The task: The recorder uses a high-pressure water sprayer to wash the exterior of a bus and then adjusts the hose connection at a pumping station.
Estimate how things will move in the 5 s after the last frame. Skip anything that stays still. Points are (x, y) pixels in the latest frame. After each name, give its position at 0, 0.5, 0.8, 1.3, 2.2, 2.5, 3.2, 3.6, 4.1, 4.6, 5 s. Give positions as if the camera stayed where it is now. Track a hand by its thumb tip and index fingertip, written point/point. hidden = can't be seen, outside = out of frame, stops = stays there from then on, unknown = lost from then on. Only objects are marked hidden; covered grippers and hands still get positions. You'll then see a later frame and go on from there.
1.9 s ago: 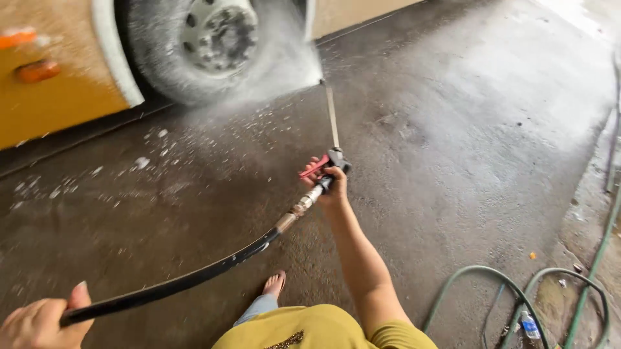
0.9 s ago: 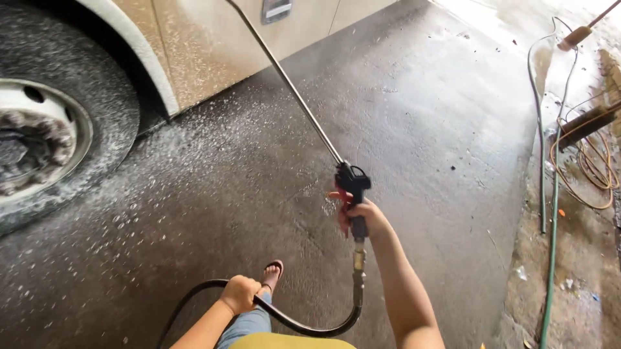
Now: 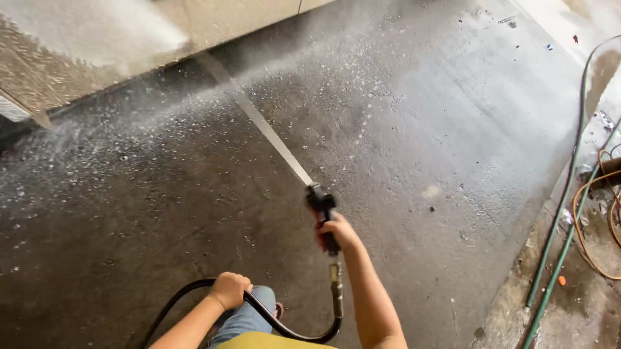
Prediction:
pressure washer spray gun with metal lance: (319, 198) (510, 119) (490, 67) outside outside outside outside outside outside outside outside
black high-pressure hose: (267, 316) (381, 174) (428, 154) (498, 77) outside outside outside (582, 23) (582, 44) (586, 50) (587, 42)
left hand: (251, 290)/(244, 292) (357, 148)/(347, 156) (408, 127)/(399, 130) (480, 61)/(470, 70) outside outside outside (562, 20)/(560, 23) (561, 46)/(561, 51) (560, 57)/(560, 60) (566, 46)/(565, 50)
right hand: (326, 228)/(324, 222) (495, 132)/(491, 129) (487, 94)/(484, 89) (610, 17)/(608, 13) outside outside outside outside outside outside/(584, 0) (594, 1)/(590, 2)

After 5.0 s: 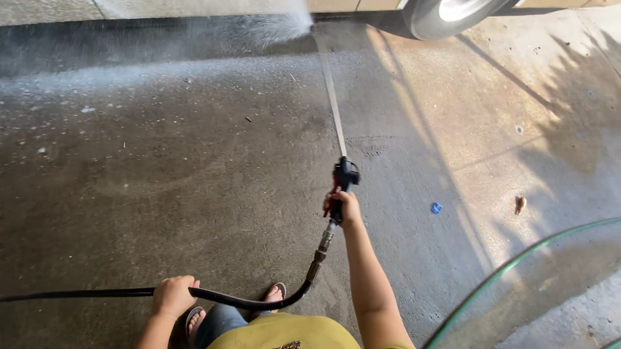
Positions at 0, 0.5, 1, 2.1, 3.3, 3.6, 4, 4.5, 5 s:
pressure washer spray gun with metal lance: (345, 173) (412, 139) (597, 81) outside (572, 63) (531, 117) (498, 128) (500, 121) (507, 121)
black high-pressure hose: (223, 300) (289, 224) (400, 135) (600, 47) (530, 162) (511, 177) (491, 177) (478, 171) (474, 172)
left hand: (198, 280)/(190, 288) (263, 209)/(252, 217) (369, 126)/(358, 131) (547, 52)/(537, 57) (505, 172)/(484, 167) (555, 145)/(515, 136) (522, 158)/(499, 156) (519, 155)/(512, 156) (521, 155)/(514, 155)
right hand: (336, 195)/(332, 193) (402, 156)/(397, 156) (567, 98)/(572, 77) outside (570, 92)/(558, 91) (535, 138)/(526, 129) (510, 148)/(499, 139) (506, 141)/(499, 133) (513, 139)/(508, 134)

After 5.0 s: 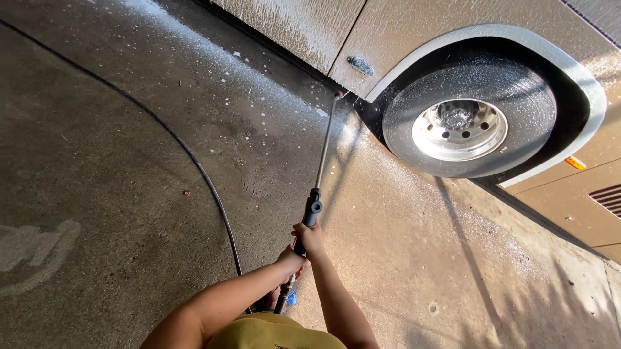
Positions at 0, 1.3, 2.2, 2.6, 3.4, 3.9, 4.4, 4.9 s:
pressure washer spray gun with metal lance: (312, 207) (161, 119) outside outside outside outside outside outside
black high-pressure hose: (225, 221) (113, 108) outside outside outside outside outside outside
left hand: (307, 261)/(302, 256) (201, 174)/(185, 160) (63, 85)/(70, 89) outside outside outside outside outside
right hand: (296, 225)/(302, 219) (157, 149)/(160, 139) outside outside outside outside outside outside

